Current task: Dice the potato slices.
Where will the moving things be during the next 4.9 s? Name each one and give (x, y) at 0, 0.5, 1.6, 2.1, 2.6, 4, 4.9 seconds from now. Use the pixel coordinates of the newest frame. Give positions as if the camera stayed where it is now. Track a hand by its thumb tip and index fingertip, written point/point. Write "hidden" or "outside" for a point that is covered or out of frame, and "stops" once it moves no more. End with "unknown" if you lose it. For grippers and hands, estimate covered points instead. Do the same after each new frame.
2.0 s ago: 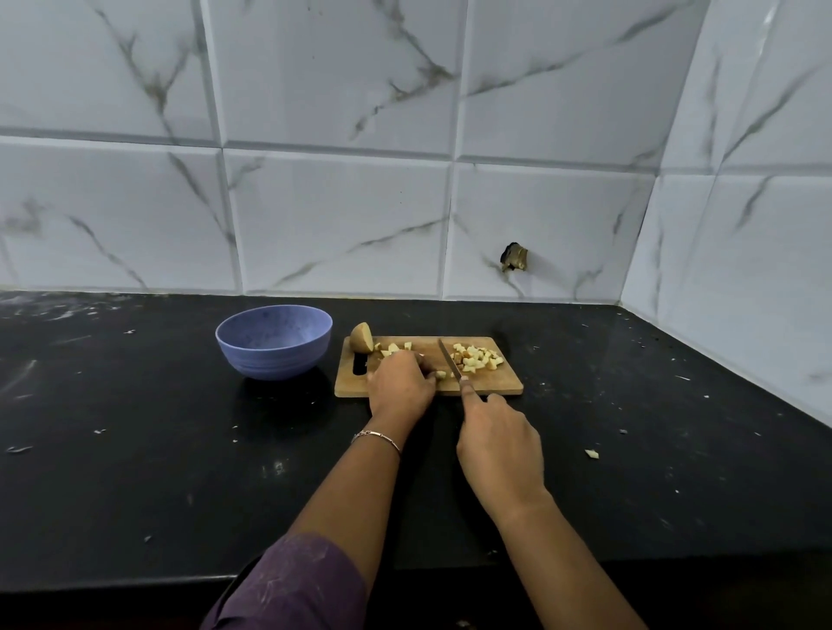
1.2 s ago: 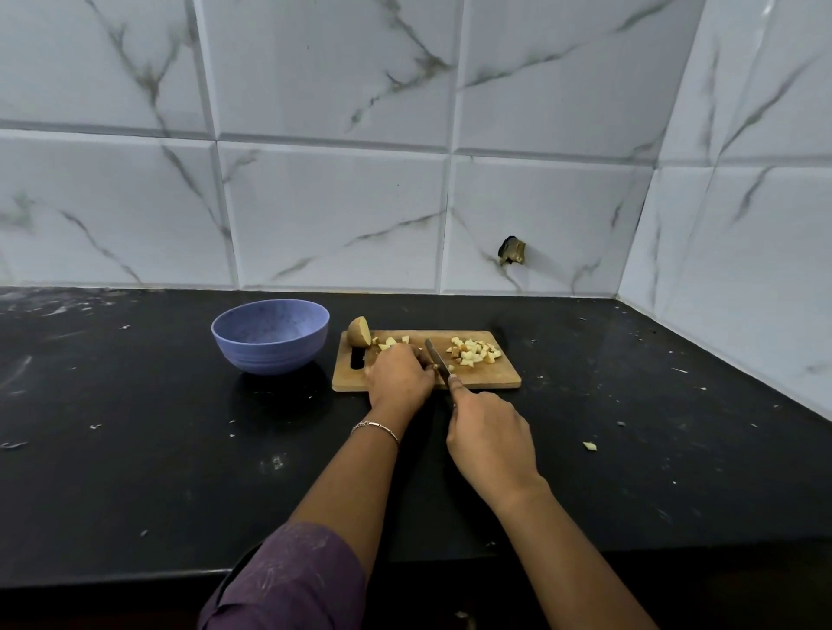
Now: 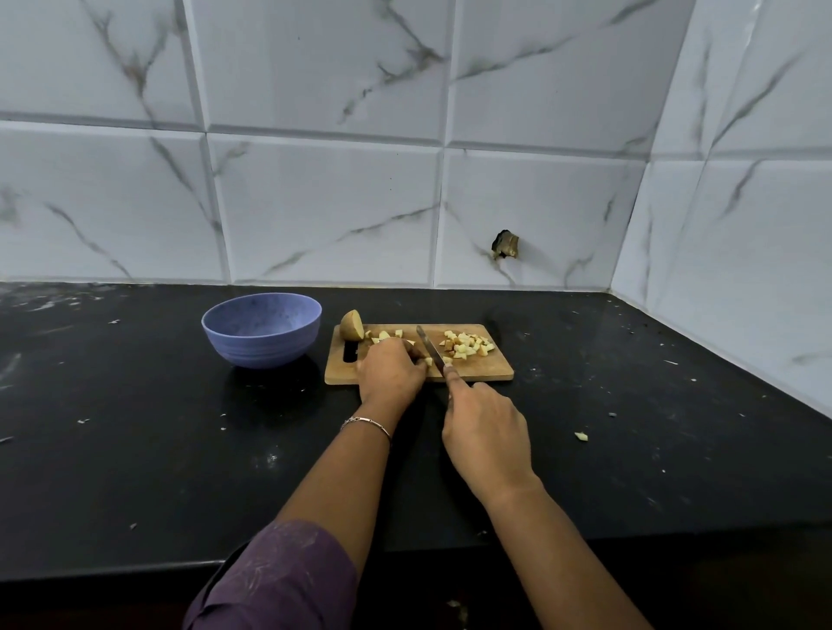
small kitchen knife: (437, 357) (435, 365) (433, 368) (455, 355) (449, 334) (450, 351) (446, 360)
potato strip: hidden hidden hidden (403, 340) (403, 340) (409, 359) (427, 359)
left hand: (418, 356)/(418, 354) (419, 356)/(420, 358) (394, 343)/(395, 336) (368, 352)/(369, 331) (361, 331)/(366, 318) (406, 353)/(409, 341) (419, 353)/(417, 360)
right hand: (453, 392)/(450, 344) (453, 393)/(442, 345) (449, 391)/(447, 349) (473, 378)/(462, 343) (464, 339)/(452, 319) (462, 363)/(460, 336) (458, 371)/(453, 342)

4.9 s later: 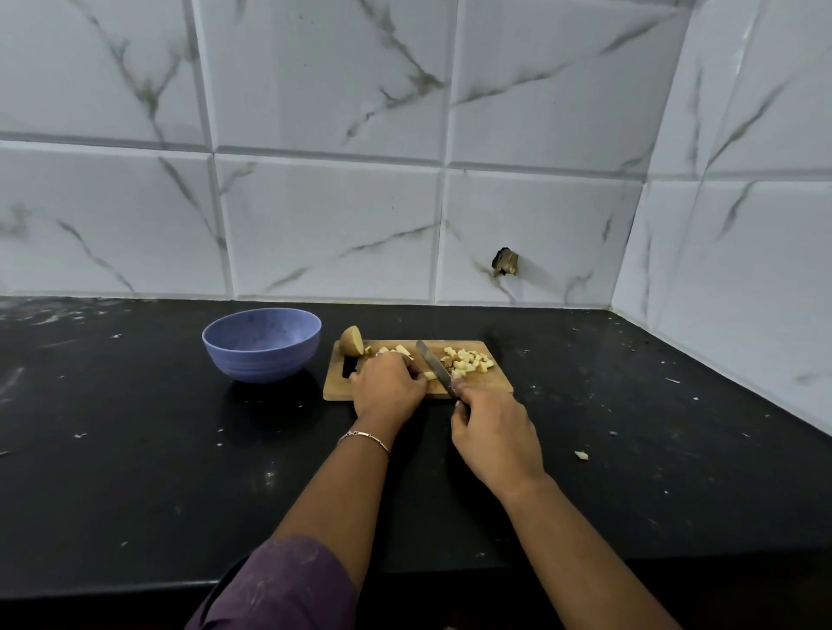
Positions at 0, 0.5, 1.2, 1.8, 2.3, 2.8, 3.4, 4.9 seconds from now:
small kitchen knife: (445, 377) (435, 374) (442, 371) (434, 374) (440, 372) (433, 374) (427, 375) (457, 371)
left hand: (418, 369)/(416, 376) (419, 369)/(415, 372) (421, 367)/(418, 370) (424, 367)/(418, 368) (423, 367)/(418, 370) (418, 368)/(416, 368) (417, 368)/(417, 367) (407, 362)/(406, 350)

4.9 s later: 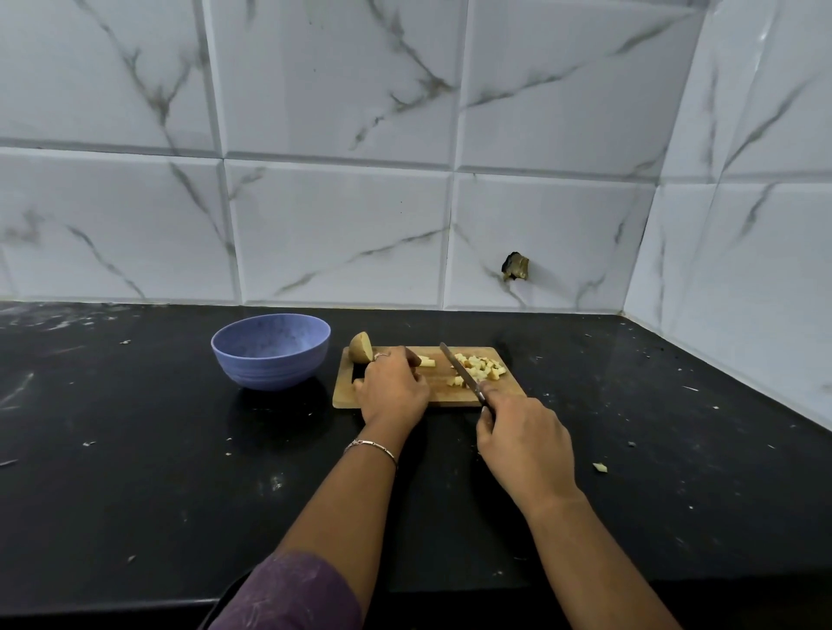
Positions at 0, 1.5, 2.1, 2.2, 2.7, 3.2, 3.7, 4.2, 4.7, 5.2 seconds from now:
small kitchen knife: (469, 379) (469, 379) (461, 385) (460, 381) (476, 370) (489, 363) (472, 370) (464, 374) stops
potato strip: hidden (398, 362) (398, 362) (398, 362) (398, 362) (398, 362) (398, 362) (400, 364) (416, 374) (421, 377)
left hand: (417, 370)/(416, 357) (369, 361)/(367, 335) (383, 347)/(384, 344) (380, 345)/(383, 344) (401, 343)/(409, 331) (457, 350)/(458, 348) (384, 353)/(402, 350) (396, 354)/(404, 349) (405, 368)/(421, 366) (431, 389)/(417, 358)
right hand: (484, 394)/(480, 362) (480, 392)/(476, 356) (470, 391)/(467, 354) (469, 389)/(466, 351) (485, 385)/(486, 354) (500, 385)/(507, 337) (485, 389)/(486, 356) (478, 390)/(479, 359) stops

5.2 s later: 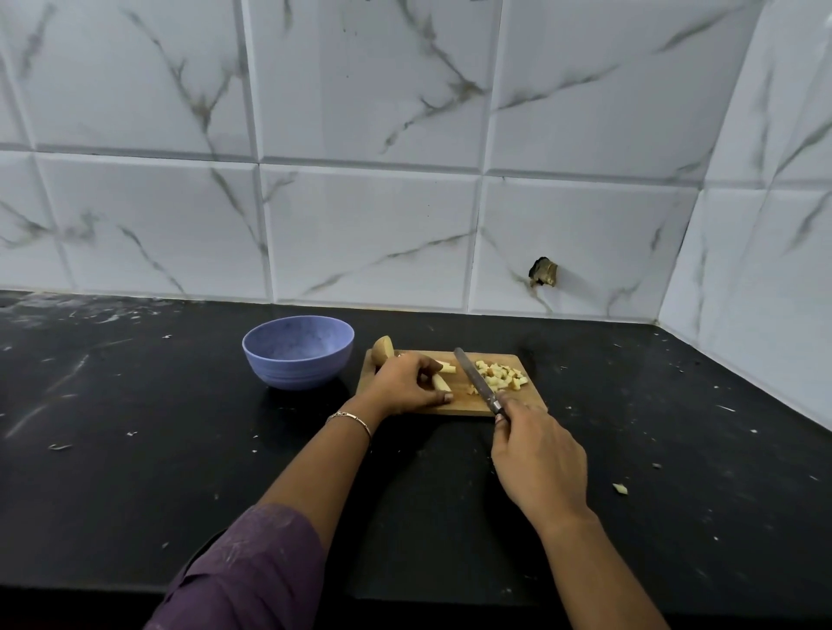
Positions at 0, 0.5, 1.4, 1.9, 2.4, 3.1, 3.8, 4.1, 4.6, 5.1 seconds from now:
small kitchen knife: (484, 387) (481, 387) (478, 386) (476, 392) (478, 399) (473, 413) (463, 408) (463, 408) (461, 406) (476, 403)
potato strip: (441, 384) (424, 375) (423, 375) (440, 385) (448, 393) (445, 393) (444, 392) (445, 391) (445, 391) (453, 392)
left hand: (450, 397)/(438, 364) (433, 382)/(422, 360) (414, 373)/(419, 369) (429, 375)/(435, 370) (444, 388)/(443, 382) (433, 385)/(436, 382) (435, 386)/(437, 382) (437, 386)/(437, 383) (440, 386)/(439, 383) (449, 387)/(449, 384)
right hand: (497, 404)/(502, 371) (496, 403)/(502, 371) (494, 403)/(498, 371) (492, 406)/(494, 375) (495, 419)/(492, 388) (493, 439)/(488, 399) (483, 438)/(478, 392) (483, 439)/(479, 390) (481, 440)/(476, 391) (493, 439)/(494, 389)

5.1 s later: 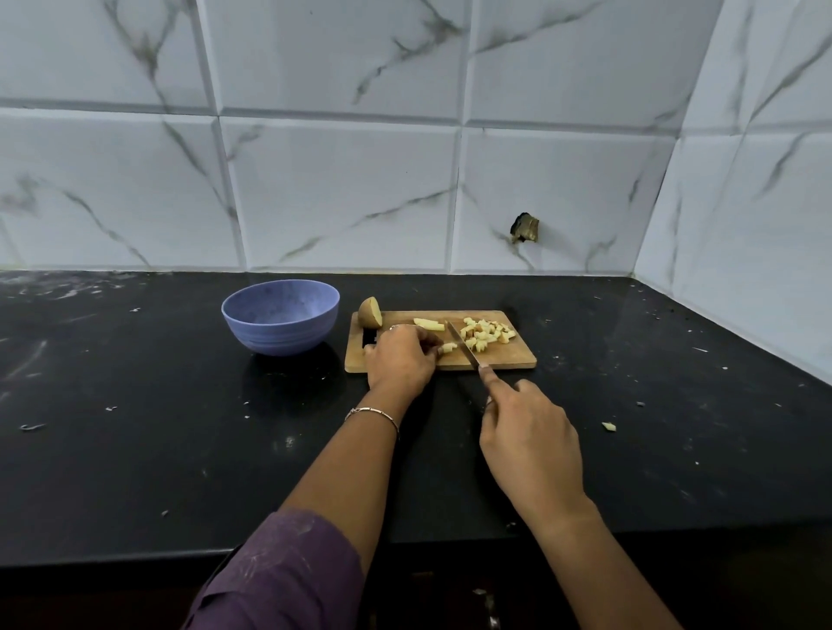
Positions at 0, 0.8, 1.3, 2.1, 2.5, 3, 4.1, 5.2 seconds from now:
small kitchen knife: (471, 355) (462, 360) (469, 357) (458, 364) (455, 355) (454, 357) (450, 365) (464, 354)
left hand: (439, 344)/(439, 341) (437, 342)/(434, 338) (443, 344)/(435, 347) (437, 342)/(435, 342) (434, 343)/(432, 339) (433, 347)/(433, 343) (397, 330)/(401, 317) (402, 329)/(413, 321)
right hand: (489, 388)/(487, 340) (479, 385)/(473, 345) (486, 387)/(484, 340) (477, 388)/(473, 345) (476, 384)/(472, 342) (472, 384)/(469, 342) (470, 392)/(466, 346) (484, 382)/(481, 336)

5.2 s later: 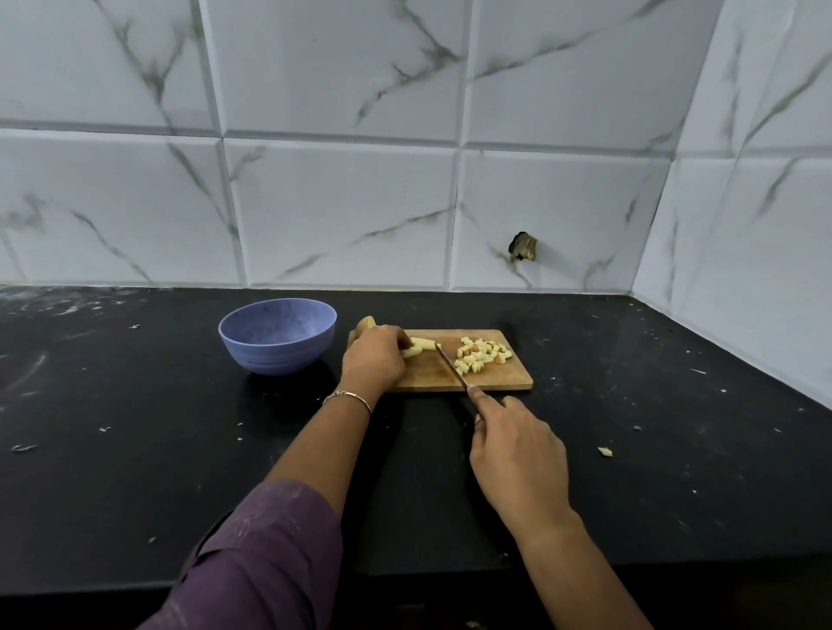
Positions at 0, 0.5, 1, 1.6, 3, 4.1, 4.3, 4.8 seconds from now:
small kitchen knife: (459, 377) (457, 378) (450, 379) (451, 379) (439, 380) (448, 376) (446, 379) (444, 382)
potato strip: (411, 351) (426, 370) stops
left hand: (399, 348)/(409, 340) (413, 365)/(419, 360) (421, 365)/(419, 361) stops
right hand: (479, 406)/(477, 358) (478, 408)/(475, 363) (472, 410)/(467, 364) (470, 407)/(465, 366) (460, 417)/(451, 365) (468, 408)/(467, 363) (466, 407)/(465, 366) (457, 407)/(455, 367)

